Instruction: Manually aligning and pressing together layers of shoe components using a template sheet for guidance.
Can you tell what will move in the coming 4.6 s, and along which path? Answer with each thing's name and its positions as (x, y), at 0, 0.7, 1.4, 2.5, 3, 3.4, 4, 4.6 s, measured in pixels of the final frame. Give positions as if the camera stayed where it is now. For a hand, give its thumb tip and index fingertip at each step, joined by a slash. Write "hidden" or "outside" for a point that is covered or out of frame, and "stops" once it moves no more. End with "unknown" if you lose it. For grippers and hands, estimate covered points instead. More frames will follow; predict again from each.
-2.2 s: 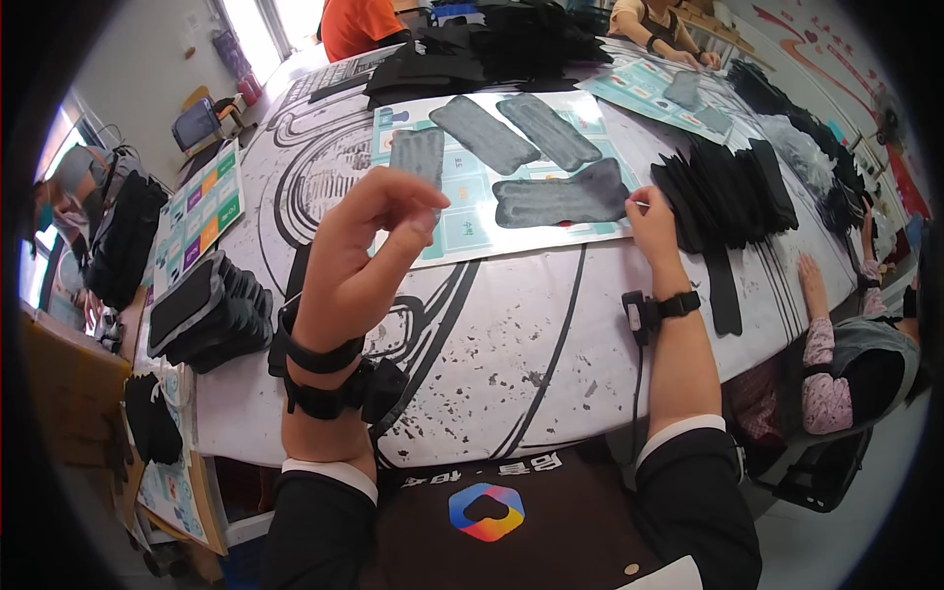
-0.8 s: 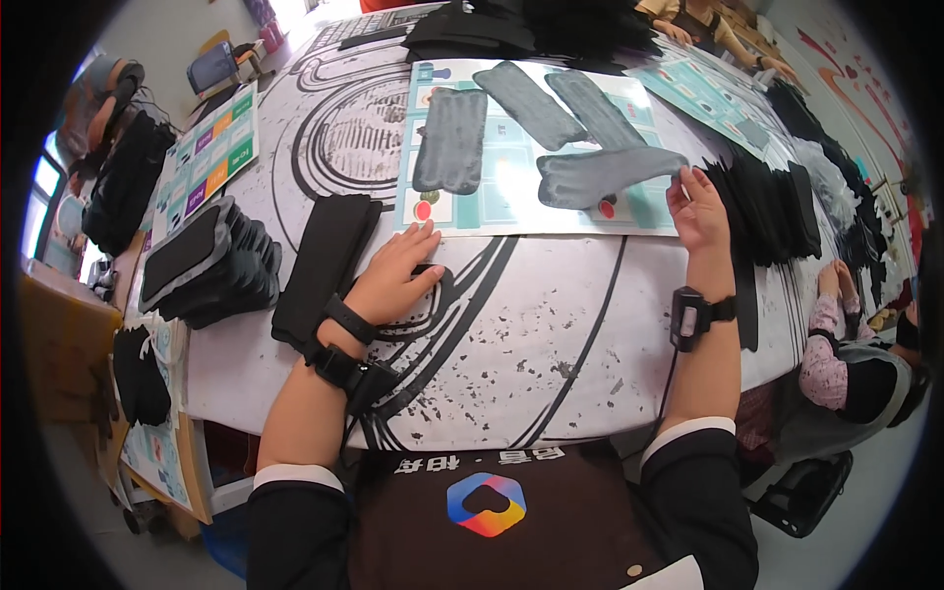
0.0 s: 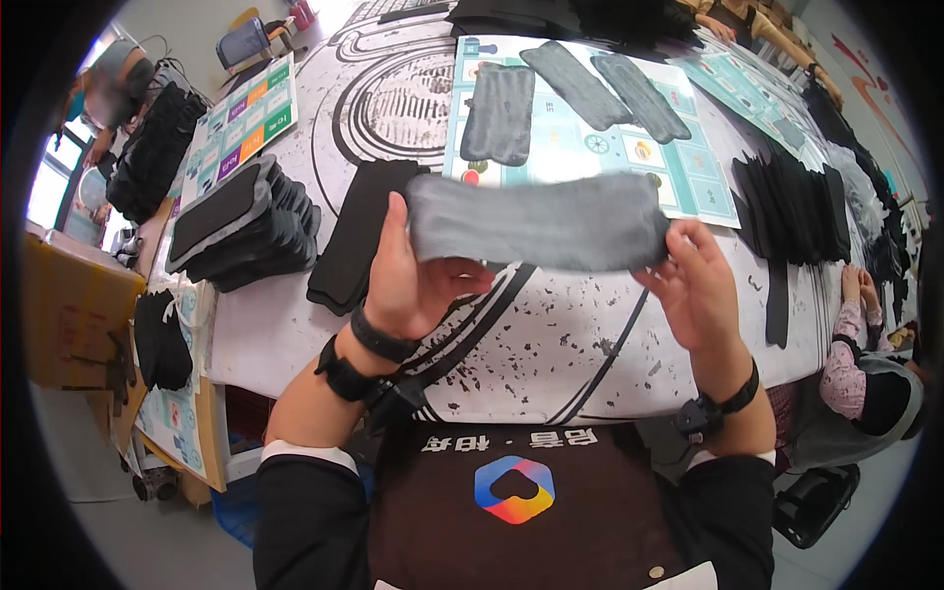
grey glue-coated shoe panel: (535, 223) (554, 305) (548, 311) stops
black foam insert: (358, 232) (358, 232) (366, 231) (507, 319) (519, 299) (537, 299) (553, 303) (546, 321)
left hand: (388, 194)/(477, 211) (459, 321)/(456, 302) (338, 291)/(330, 270) (427, 347)/(424, 319) (429, 328)/(432, 318) (450, 333)/(440, 346) (473, 337)/(463, 344) (470, 338)/(460, 344)
right hand: (676, 235)/(674, 234) (654, 321)/(654, 325) (696, 313)/(696, 309) (612, 329)/(606, 316) (627, 323)/(623, 316) (636, 322)/(631, 321) (642, 322)/(644, 329) (634, 334)/(641, 340)

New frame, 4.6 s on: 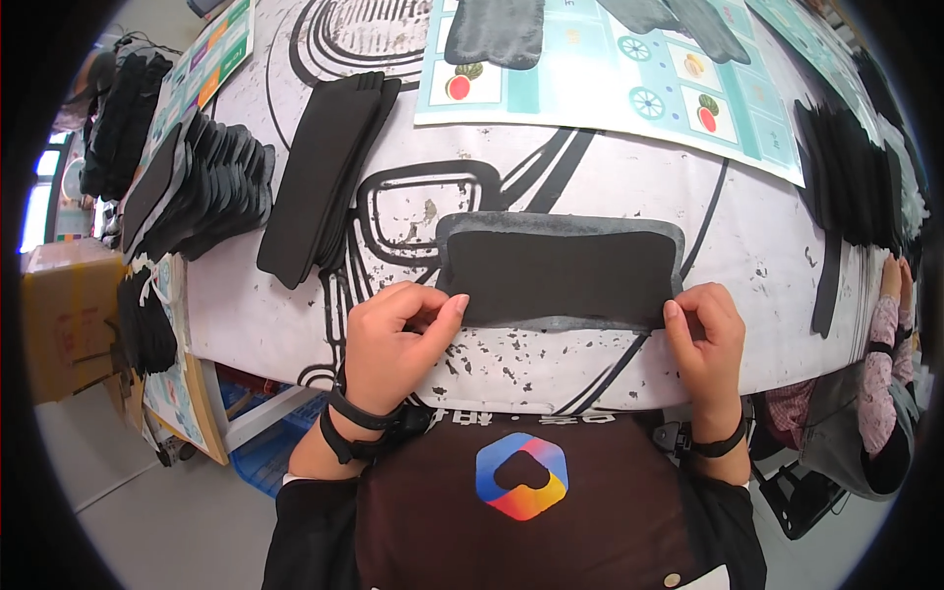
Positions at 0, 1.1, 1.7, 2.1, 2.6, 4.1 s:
grey glue-coated shoe panel: (561, 271) (561, 271) (561, 271) (561, 271) (561, 271) (549, 410)
black foam insert: (561, 277) (565, 275) (559, 271) (564, 272) (561, 272) (549, 407)
left hand: (458, 304)/(446, 311) (453, 300)/(440, 304) (455, 299)/(442, 306) (466, 296)/(450, 304) (464, 290)/(447, 300) (445, 411)/(463, 385)
right hand: (671, 305)/(679, 314) (673, 305)/(677, 311) (665, 302)/(675, 310) (670, 303)/(681, 311) (667, 301)/(678, 309) (648, 431)/(636, 416)

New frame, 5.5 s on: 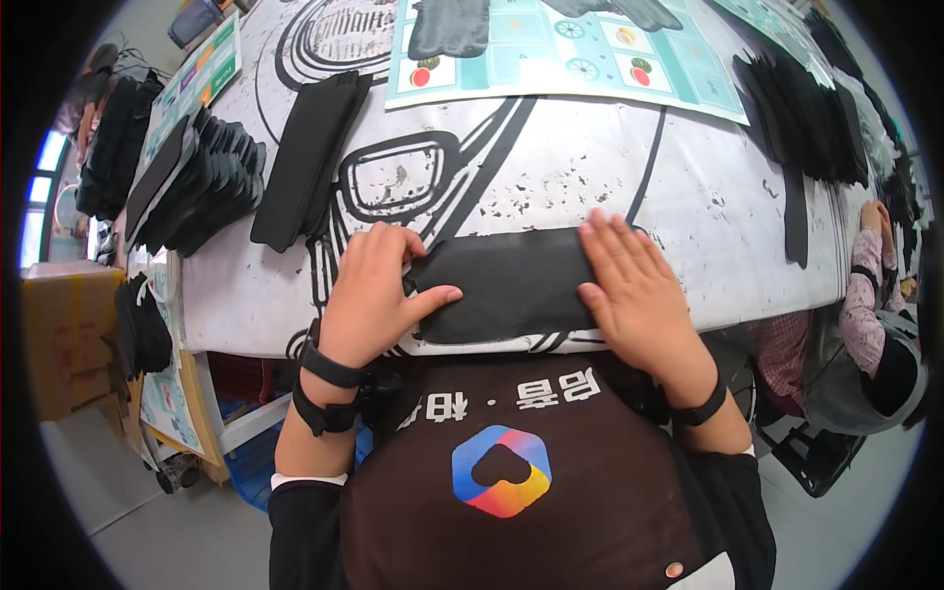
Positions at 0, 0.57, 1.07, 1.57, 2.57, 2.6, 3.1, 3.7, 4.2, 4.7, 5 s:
grey glue-coated shoe panel: (519, 285) (536, 286) (496, 279) (414, 251) (180, 184) (181, 181) (153, 179) stops
black foam insert: hidden hidden (502, 287) (426, 254) (177, 187) (177, 184) (150, 181) stops
left hand: (445, 295)/(416, 246) (456, 275)/(441, 256) (355, 356)/(344, 351) (260, 309)/(271, 267) (133, 228)/(111, 226) (133, 232)/(108, 230) unknown
right hand: (588, 286)/(587, 229) (625, 284)/(659, 202) (670, 325)/(674, 347) (598, 309)/(592, 337) (718, 240)/(704, 228) (714, 243)/(698, 229) (743, 126)/(712, 164) unknown

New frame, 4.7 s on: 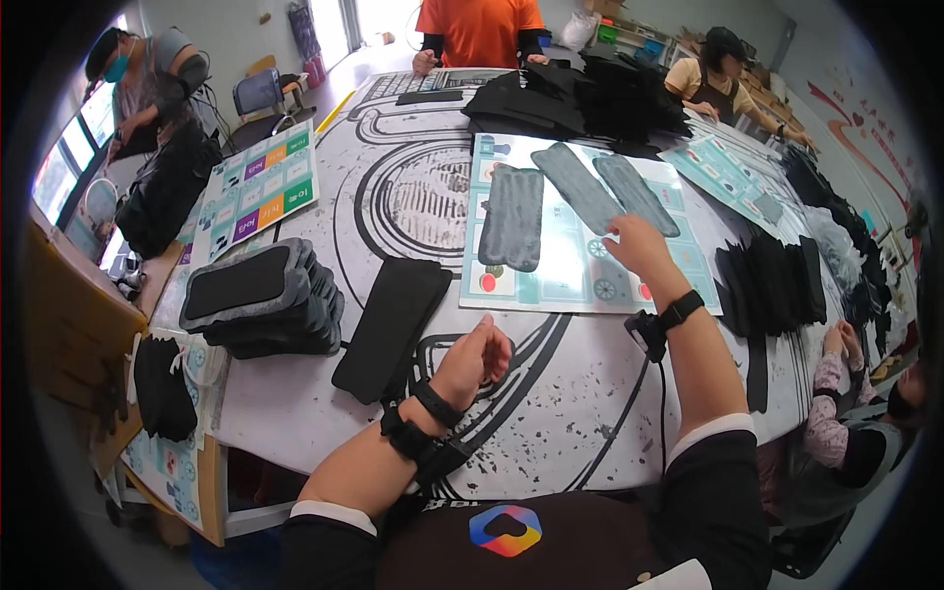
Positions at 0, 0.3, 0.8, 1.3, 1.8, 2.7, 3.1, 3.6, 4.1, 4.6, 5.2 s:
grey glue-coated shoe panel: (512, 217) (512, 217) (512, 215) (516, 218) (528, 283) (580, 380) (584, 375) (583, 380) (555, 420) stops
left hand: (485, 317)/(503, 354) (484, 320)/(502, 348) (499, 341)/(491, 315) (499, 340)/(492, 315) (481, 322)/(470, 305) (492, 395)/(496, 382) (491, 377)/(505, 347) (491, 377)/(504, 358) (464, 454)/(468, 442) (444, 457)/(437, 444) (348, 388)/(339, 368)
right hand: (606, 241)/(610, 233) (523, 276)/(515, 264) (522, 280)/(507, 265) (503, 286)/(499, 267) (551, 354)/(542, 348) (623, 459)/(620, 450) (632, 448)/(630, 437) (635, 447)/(632, 436) (636, 447)/(633, 438) (636, 448)/(638, 443) (655, 444)/(652, 438)

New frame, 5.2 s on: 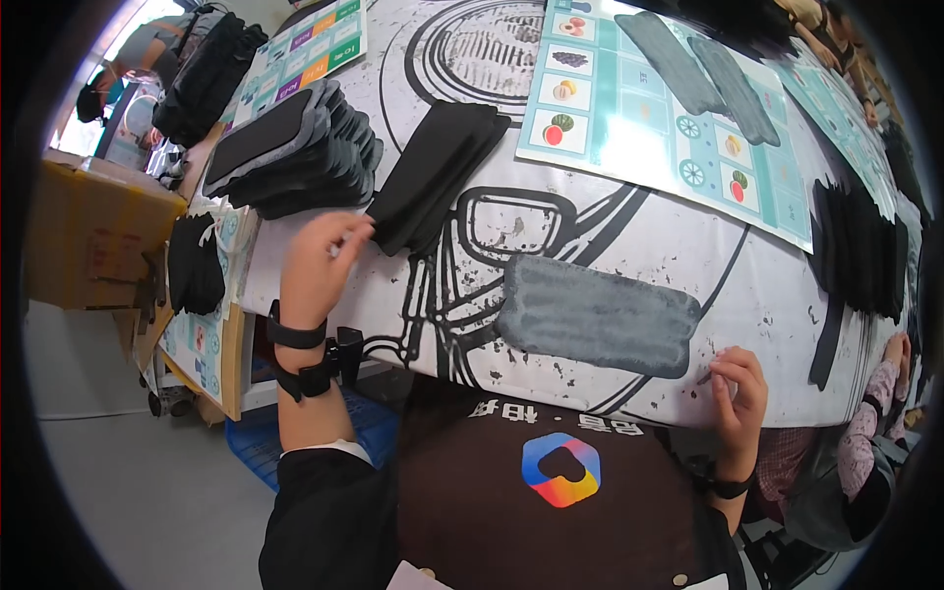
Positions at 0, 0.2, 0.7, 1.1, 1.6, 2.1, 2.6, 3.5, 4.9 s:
black foam insert: (428, 174) (374, 99) (595, 362) (600, 349) (615, 305) (607, 288) (615, 304) (601, 312) (589, 328)
left hand: (372, 238)/(366, 216) (371, 261)/(368, 238) (518, 331)/(505, 306) (506, 349)/(507, 333) (511, 318)/(510, 269) (483, 299)/(486, 249) (500, 305)/(515, 280) (493, 317)/(493, 303) (491, 336)/(484, 312)
right hand: (712, 378)/(712, 369) (719, 414)/(716, 364) (662, 413)/(673, 328) (694, 362)/(690, 346) (697, 348)/(692, 353) (699, 358)/(705, 358) (707, 366)/(711, 363) (688, 353)/(688, 361) (681, 368)/(685, 373)

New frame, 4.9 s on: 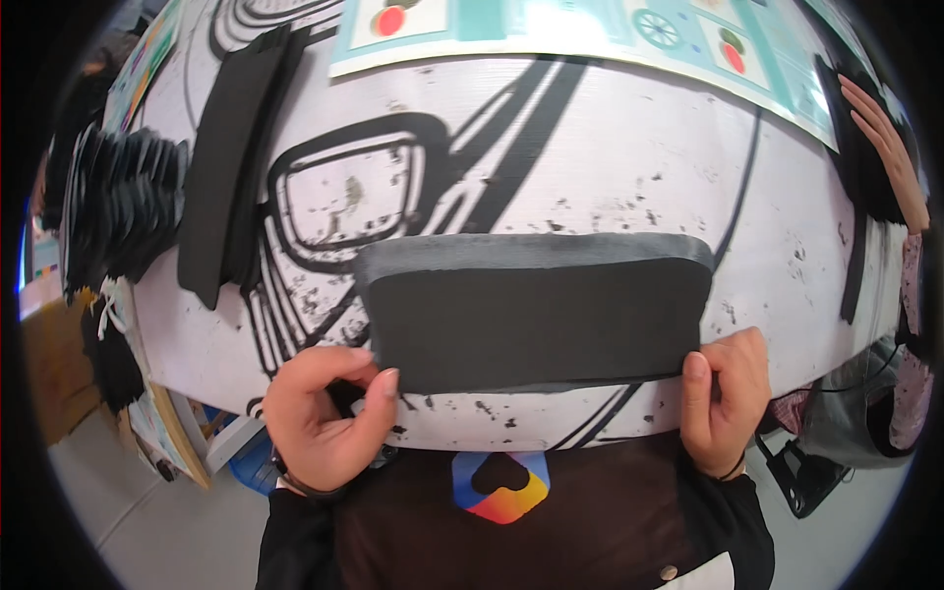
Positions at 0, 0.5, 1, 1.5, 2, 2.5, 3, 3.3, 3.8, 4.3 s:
grey glue-coated shoe panel: (534, 310) (534, 310) (534, 310) (534, 310) (534, 310) (534, 310) (534, 310) (534, 310) (564, 393) (594, 314)
black foam insert: (537, 324) (561, 310) (557, 310) (559, 318) (549, 316) (547, 313) (561, 297) (561, 297) (563, 373) hidden
left hand: (383, 376)/(355, 353) (404, 366)/(370, 344) (405, 364)/(372, 339) (402, 366)/(373, 339) (390, 364)/(354, 344) (400, 357)/(378, 332) (529, 414)/(555, 305) (492, 431)/(511, 333) (470, 451)/(516, 429) (497, 363)/(523, 292)
right hand: (691, 357)/(698, 365) (711, 354)/(714, 368) (710, 353)/(711, 365) (704, 354)/(710, 365) (684, 353)/(698, 364) (682, 353)/(705, 364) (593, 390)/(612, 321) (595, 431)/(607, 328) (683, 439)/(678, 439) (700, 291)/(757, 229)

